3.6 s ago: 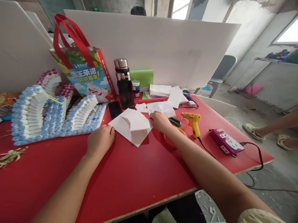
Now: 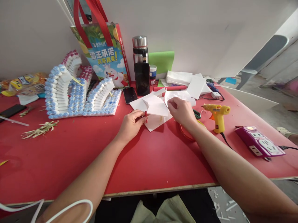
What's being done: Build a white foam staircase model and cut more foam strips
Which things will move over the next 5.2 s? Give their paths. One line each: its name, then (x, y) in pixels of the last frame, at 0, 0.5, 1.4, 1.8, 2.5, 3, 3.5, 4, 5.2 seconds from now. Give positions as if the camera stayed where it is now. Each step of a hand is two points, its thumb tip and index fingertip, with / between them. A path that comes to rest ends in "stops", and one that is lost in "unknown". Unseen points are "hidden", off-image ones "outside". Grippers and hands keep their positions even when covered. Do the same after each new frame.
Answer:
short red stick: (146, 116) (145, 118) (168, 127) (172, 132) (171, 132) (169, 135) (170, 137) (150, 120) (151, 116)
scissors with red and yellow handles: (186, 129) (185, 124) (218, 134) (198, 147) (196, 146) (196, 146) (200, 148) (202, 133) (188, 137)
left hand: (148, 117)/(147, 122) (149, 120)/(147, 124) (170, 130)/(174, 132) (173, 136)/(175, 141) (172, 136)/(170, 145) (173, 135)/(174, 143) (175, 136)/(175, 143) (153, 120)/(153, 125) (154, 116)/(153, 117)
right hand: (171, 104)/(168, 105) (190, 127)/(190, 120) (200, 140)/(201, 125) (189, 166)/(187, 138) (185, 165)/(185, 141) (185, 157)/(194, 151) (190, 157)/(196, 151) (197, 134)/(203, 135) (160, 118)/(161, 105)

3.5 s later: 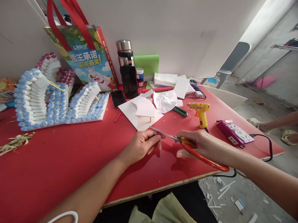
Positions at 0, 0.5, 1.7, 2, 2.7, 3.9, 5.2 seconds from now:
short red stick: (158, 138) (138, 123) (140, 118) stops
scissors with red and yellow handles: (186, 144) (188, 130) (176, 136) stops
left hand: (162, 136)/(164, 143) (142, 122)/(142, 127) (143, 118)/(142, 119) (143, 119)/(143, 120) (141, 119)/(141, 119) stops
right hand: (178, 155)/(184, 148) (184, 132)/(189, 132) (148, 120)/(148, 107) (150, 117)/(147, 108) (152, 116)/(148, 108) (154, 117)/(145, 106) (149, 118)/(138, 112)

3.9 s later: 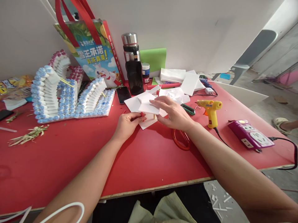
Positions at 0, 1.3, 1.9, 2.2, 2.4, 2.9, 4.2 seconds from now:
right hand: (159, 115)/(150, 103) (154, 115)/(143, 108) (154, 116)/(142, 109) (153, 116)/(142, 108) (153, 115)/(143, 105) (155, 112)/(146, 104) (154, 116)/(145, 107)

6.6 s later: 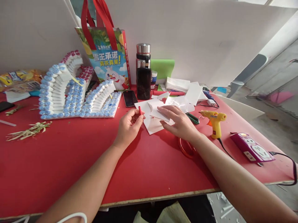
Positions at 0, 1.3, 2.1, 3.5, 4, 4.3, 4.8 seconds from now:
short red stick: (140, 111) (154, 123) (154, 121) stops
left hand: (144, 115)/(144, 115) (157, 119)/(154, 121) (157, 120)/(156, 120) (157, 122)/(157, 122) (154, 123)/(155, 125) stops
right hand: (164, 121)/(158, 108) (185, 126)/(191, 129) (186, 126)/(190, 126) (167, 118)/(163, 110) (164, 122)/(163, 110) (165, 122)/(163, 109) (162, 121)/(154, 114)

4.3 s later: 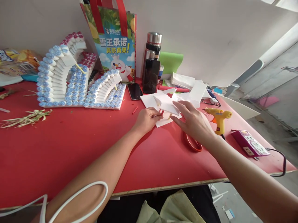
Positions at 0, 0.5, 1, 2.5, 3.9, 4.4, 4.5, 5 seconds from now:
yellow hot glue gun: (220, 118) (220, 118) (220, 118) (219, 117) (201, 113) (198, 114) stops
left hand: (163, 117)/(163, 120) (163, 116)/(162, 120) (162, 117)/(161, 118) (159, 109)/(158, 110) (159, 111)/(162, 112) stops
right hand: (174, 116)/(173, 103) (172, 114)/(164, 107) (173, 115)/(164, 106) (212, 120)/(214, 122) (193, 116)/(192, 129) (190, 116)/(192, 131) stops

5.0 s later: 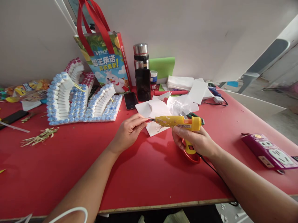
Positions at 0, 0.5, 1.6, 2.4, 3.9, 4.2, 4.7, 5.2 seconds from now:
short red stick: (148, 121) (148, 122) (148, 122) (148, 122) (147, 126) (145, 123) (138, 119) (140, 123)
yellow hot glue gun: (183, 125) (184, 124) (184, 124) (184, 124) (183, 124) (184, 124) (171, 144) (168, 144)
left hand: (147, 124)/(150, 123) (147, 125)/(152, 123) (147, 125)/(151, 124) (149, 126)/(149, 126) (151, 126)/(149, 129) (147, 122)/(150, 122) (135, 114)/(139, 115) (138, 117)/(142, 117)
right hand: (173, 129)/(181, 144) (173, 128)/(181, 144) (173, 128)/(183, 145) (172, 128)/(182, 145) (172, 128)/(180, 144) (174, 127)/(176, 139) (162, 148)/(171, 148) (159, 149)/(167, 149)

